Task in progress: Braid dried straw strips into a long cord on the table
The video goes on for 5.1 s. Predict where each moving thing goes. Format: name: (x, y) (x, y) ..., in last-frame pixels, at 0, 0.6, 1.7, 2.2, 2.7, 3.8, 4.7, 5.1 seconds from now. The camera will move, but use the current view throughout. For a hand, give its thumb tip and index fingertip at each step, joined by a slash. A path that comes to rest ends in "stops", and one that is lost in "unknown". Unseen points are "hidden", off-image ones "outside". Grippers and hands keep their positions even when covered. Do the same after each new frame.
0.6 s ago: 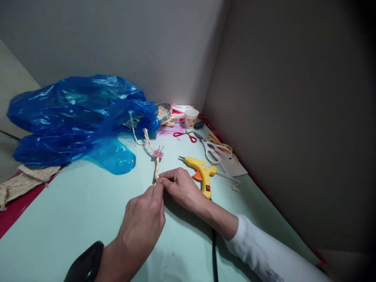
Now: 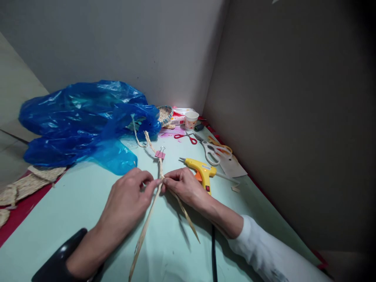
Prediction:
left hand: (160, 180)/(156, 186) (164, 180)/(164, 187) (162, 182)/(155, 188) (160, 182)/(155, 188) (160, 184)/(158, 193) (162, 208)/(169, 204) (166, 182)/(164, 187) (164, 183)/(164, 185)
right hand: (165, 182)/(165, 193) (169, 180)/(168, 193) (167, 206)/(157, 197) (169, 176)/(166, 175) (162, 181)/(162, 190) (163, 185)/(161, 194) (164, 184)/(155, 191) (166, 183)/(160, 185)

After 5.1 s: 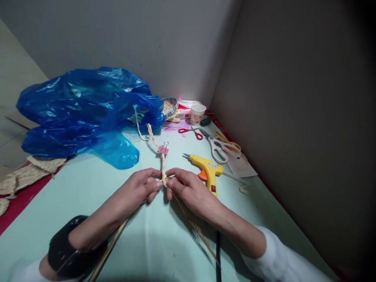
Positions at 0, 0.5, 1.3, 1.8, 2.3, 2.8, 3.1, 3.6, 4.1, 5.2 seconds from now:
left hand: (167, 180)/(167, 182) (165, 178)/(159, 191) (166, 178)/(156, 190) (163, 179)/(160, 190) (167, 181)/(159, 192) (164, 182)/(160, 194) (165, 182)/(160, 194) (165, 180)/(163, 191) (164, 180)/(164, 187) (163, 183)/(159, 194)
right hand: (169, 181)/(163, 182) (169, 184)/(166, 188) (165, 202)/(158, 204) (166, 175)/(164, 173) (171, 172)/(165, 177) (175, 170)/(173, 173) (200, 153)/(194, 144) (164, 171)/(161, 175) (160, 172)/(159, 177) (169, 183)/(168, 189)

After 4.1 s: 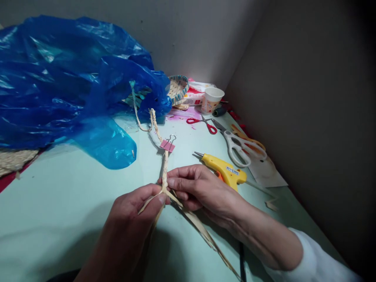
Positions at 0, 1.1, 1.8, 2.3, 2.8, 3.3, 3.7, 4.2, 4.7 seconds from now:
braided straw cord with loose strands: (164, 177) (165, 182) (164, 184) (165, 186) (171, 184) (166, 184) (165, 187) stops
left hand: (170, 192)/(169, 198) (169, 198)/(163, 212) (160, 198)/(161, 210) (172, 216)/(176, 231) (177, 198)/(176, 200) (173, 199)/(168, 205) (170, 200)/(168, 211) (170, 204)/(173, 201) (167, 205)/(173, 198)
right hand: (165, 183)/(164, 190) (178, 198)/(176, 205) (172, 197)/(180, 216) (170, 203)/(172, 224) (174, 204)/(162, 223) (181, 205)/(179, 217) (167, 242)/(159, 233) (172, 255)/(159, 245) (167, 206)/(167, 198)

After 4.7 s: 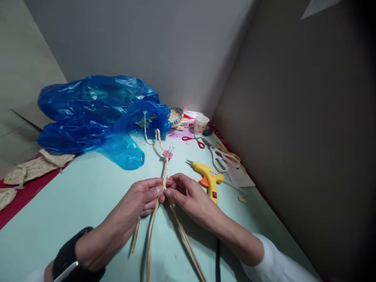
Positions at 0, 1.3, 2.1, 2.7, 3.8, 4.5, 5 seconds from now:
left hand: (167, 186)/(171, 186) (164, 187)/(167, 192) (162, 207)/(169, 204) (173, 191)/(172, 192) (166, 191)/(157, 200) (168, 195)/(161, 202) (161, 193)/(159, 207)
right hand: (167, 188)/(167, 186) (169, 186)/(168, 196) (166, 187)/(162, 192) (165, 190)/(163, 193) (167, 224)/(159, 219) (169, 197)/(166, 197) (168, 191)/(168, 200)

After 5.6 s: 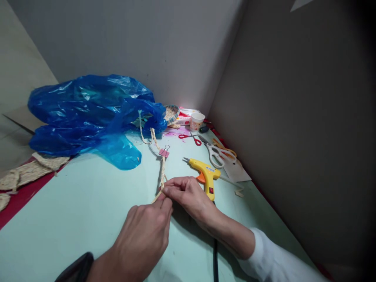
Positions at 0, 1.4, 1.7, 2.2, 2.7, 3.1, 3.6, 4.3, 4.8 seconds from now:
left hand: (169, 211)/(171, 215) (168, 191)/(166, 200) (170, 196)/(170, 190) (162, 193)/(161, 191) (165, 201)/(167, 219) (168, 202)/(161, 220) (170, 190)/(171, 195) (166, 192)/(165, 204) (165, 193)/(164, 209)
right hand: (163, 190)/(160, 197) (158, 217)/(156, 218) (164, 188)/(162, 198) (165, 191)/(163, 208) (168, 195)/(173, 208) (161, 190)/(159, 201) (164, 194)/(165, 207) (162, 218)/(158, 216) (169, 189)/(166, 188)

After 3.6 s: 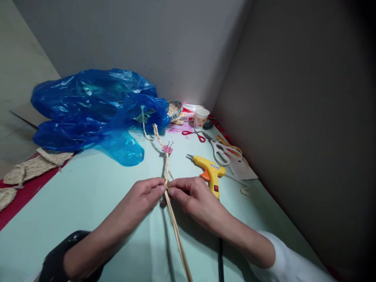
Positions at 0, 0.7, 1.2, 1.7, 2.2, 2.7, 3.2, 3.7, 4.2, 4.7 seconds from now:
left hand: (173, 187)/(174, 193) (170, 189)/(168, 201) (168, 190)/(167, 206) (167, 192)/(167, 207) (168, 190)/(169, 205) (166, 189)/(163, 176) (164, 193)/(165, 181) (161, 205)/(160, 209) unknown
right hand: (167, 191)/(168, 205) (165, 215)/(161, 214) (172, 187)/(169, 185) (173, 182)/(166, 184) (186, 172)/(177, 165) (167, 188)/(162, 204) (164, 191)/(161, 204) (166, 189)/(161, 201) (164, 188)/(156, 195) (168, 196)/(161, 208)

